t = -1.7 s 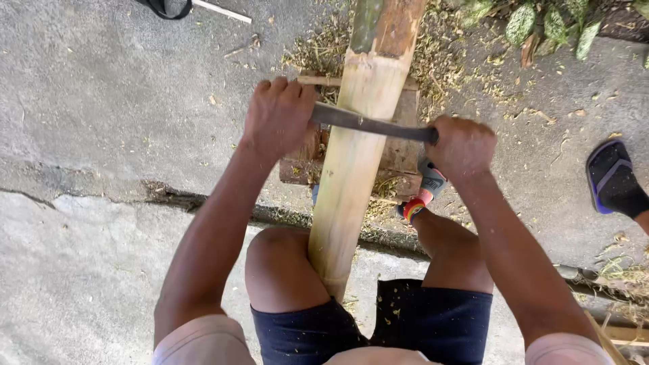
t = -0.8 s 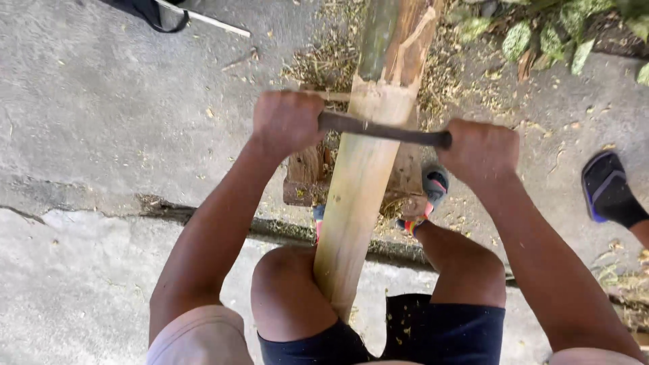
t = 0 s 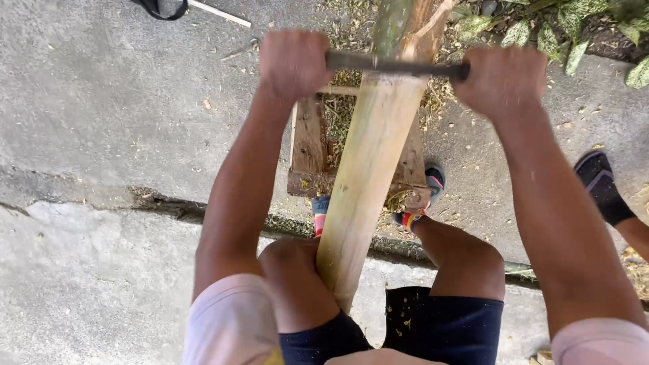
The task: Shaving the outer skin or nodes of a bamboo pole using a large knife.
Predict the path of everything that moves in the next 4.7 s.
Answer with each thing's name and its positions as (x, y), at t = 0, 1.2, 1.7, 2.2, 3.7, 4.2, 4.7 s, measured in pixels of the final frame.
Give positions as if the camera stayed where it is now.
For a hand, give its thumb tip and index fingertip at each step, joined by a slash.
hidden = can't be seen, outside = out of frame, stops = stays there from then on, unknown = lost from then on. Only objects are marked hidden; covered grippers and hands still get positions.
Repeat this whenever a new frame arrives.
large dark-bladed knife: (401, 67) (393, 114) (396, 52) (386, 51) (372, 100) (374, 108) (377, 54)
left hand: (326, 60)/(312, 67) (321, 86)/(307, 92) (332, 34)/(301, 51) (320, 37)/(306, 37) (310, 68)/(298, 60) (324, 54)/(307, 59) (309, 9)/(305, 17)
right hand: (458, 74)/(481, 90) (453, 100)/(470, 120) (453, 57)/(466, 74) (440, 74)/(449, 85) (427, 103)/(440, 113) (427, 108)/(430, 114) (418, 94)/(423, 103)

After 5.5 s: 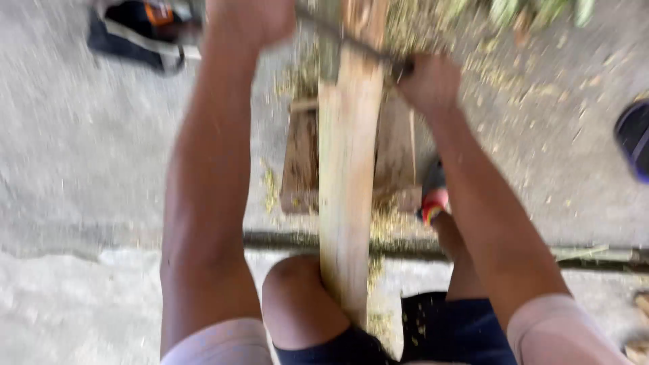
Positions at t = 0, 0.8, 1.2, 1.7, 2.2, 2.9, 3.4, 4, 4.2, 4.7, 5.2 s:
large dark-bladed knife: (347, 39) (382, 85) (383, 70) (391, 66) (389, 80) (373, 34) (398, 16) outside (390, 79) (371, 90) (357, 85)
thick partly shaved bamboo pole: (347, 147) (347, 147) (347, 147) (347, 147) (347, 147) (347, 147) (347, 147) (365, 133) (358, 136) (363, 127) (368, 130)
right hand: (410, 50)/(414, 58) (453, 60)/(483, 59) (439, 52)/(475, 47) (447, 47)/(485, 38) (439, 47)/(474, 44) (443, 28)/(464, 18) outside (465, 40)/(487, 42) (445, 108)/(457, 109) (431, 108)/(447, 101) (424, 88)/(437, 79)

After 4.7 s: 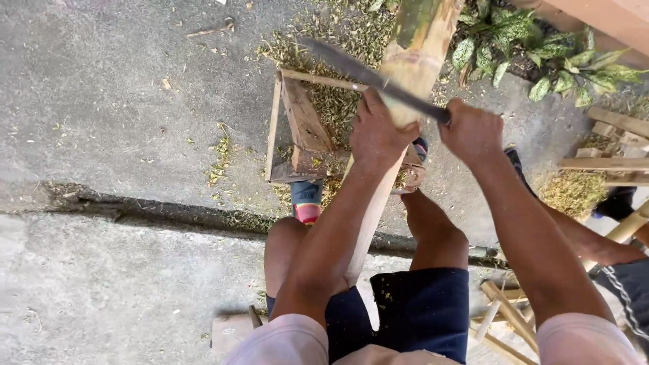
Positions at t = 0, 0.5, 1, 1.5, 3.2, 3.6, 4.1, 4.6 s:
large dark-bladed knife: (390, 89) (380, 82) (387, 85) (416, 70) hidden (411, 86) (428, 84) (441, 78)
right hand: (443, 115)/(456, 113) (442, 97)/(452, 93) (446, 105)/(455, 104) (447, 96)/(457, 93) unknown

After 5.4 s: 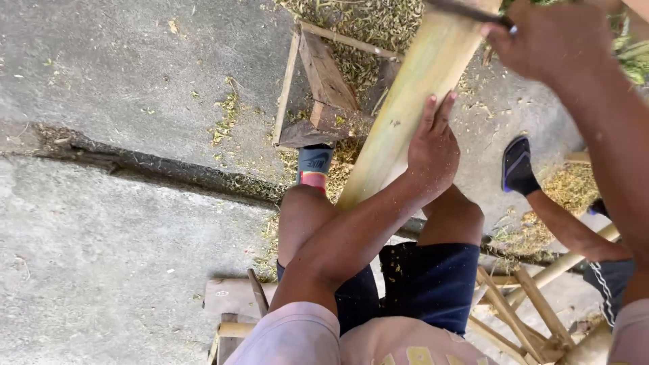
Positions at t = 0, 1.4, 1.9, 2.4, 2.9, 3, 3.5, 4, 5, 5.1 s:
large dark-bladed knife: (467, 11) (487, 21) (470, 5) (482, 86) (456, 108) (445, 113) (396, 181) (398, 143) (438, 40) (421, 74)
thick partly shaved bamboo pole: (416, 91) (414, 81) (430, 74) (414, 74) (408, 67) (406, 68) (422, 72) stops
left hand: (449, 153)/(441, 128) (451, 137)/(444, 116) (437, 108)/(425, 68) (430, 93)/(396, 57) (422, 100)/(378, 41) (417, 97)/(377, 39) (364, 139)/(398, 113) (354, 120)/(360, 97) (392, 18)/outside (378, 49)/(363, 27)
right hand: (481, 50)/(511, 42) (481, 57)/(486, 71) (457, 62)/(452, 77) (455, 145)/(448, 144) (438, 174)/(443, 175) (432, 178)/(435, 180) (403, 215)/(416, 205) (430, 157)/(450, 145) (466, 63)/(479, 74) (452, 87)/(464, 104)

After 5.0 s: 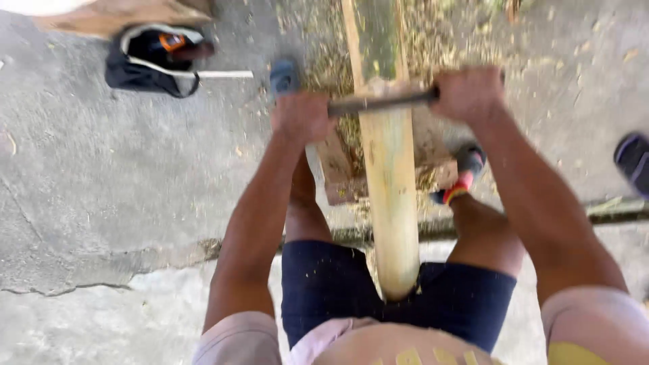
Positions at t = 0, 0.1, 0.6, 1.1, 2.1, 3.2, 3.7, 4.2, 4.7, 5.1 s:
large dark-bladed knife: (387, 101) (387, 134) (384, 98) (389, 67) (389, 88) (383, 94) (383, 55) (387, 127) (390, 118) (388, 128)
left hand: (335, 117)/(318, 109) (336, 143)/(321, 132) (330, 114)/(317, 112) (335, 77)/(318, 71) (337, 102)/(317, 95) (329, 105)/(311, 106) (328, 88)/(316, 85) (332, 138)/(321, 130) (333, 125)/(321, 117) (330, 136)/(324, 128)
right hand: (430, 96)/(450, 96) (428, 122)/(450, 128) (426, 99)/(450, 99) (431, 67)/(452, 74) (424, 95)/(440, 95) (432, 89)/(440, 86) (438, 60)/(452, 62) (437, 100)/(454, 118) (437, 89)/(456, 108) (438, 104)/(459, 117)

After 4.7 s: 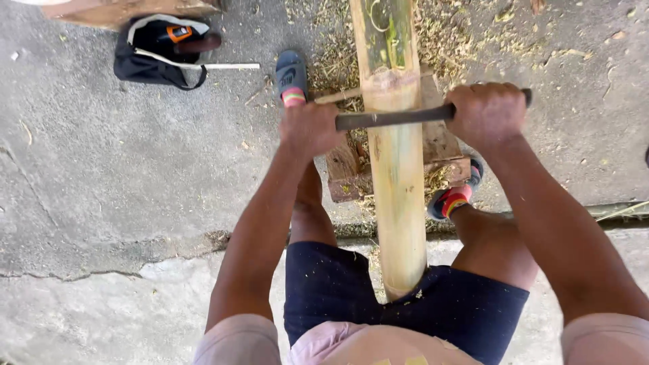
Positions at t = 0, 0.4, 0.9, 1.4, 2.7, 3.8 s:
large dark-bladed knife: (400, 118) (398, 128) (395, 126) (395, 114) (396, 107) (383, 52)
left hand: (340, 124)/(327, 115) (337, 136)/(330, 127) (338, 136)/(327, 125) (333, 114)/(325, 110) (335, 122)/(327, 117) (322, 68)/(313, 61)
right hand: (452, 87)/(471, 108) (452, 103)/(475, 117) (452, 101)/(468, 119) (451, 77)/(465, 105) (448, 83)/(471, 94) unknown

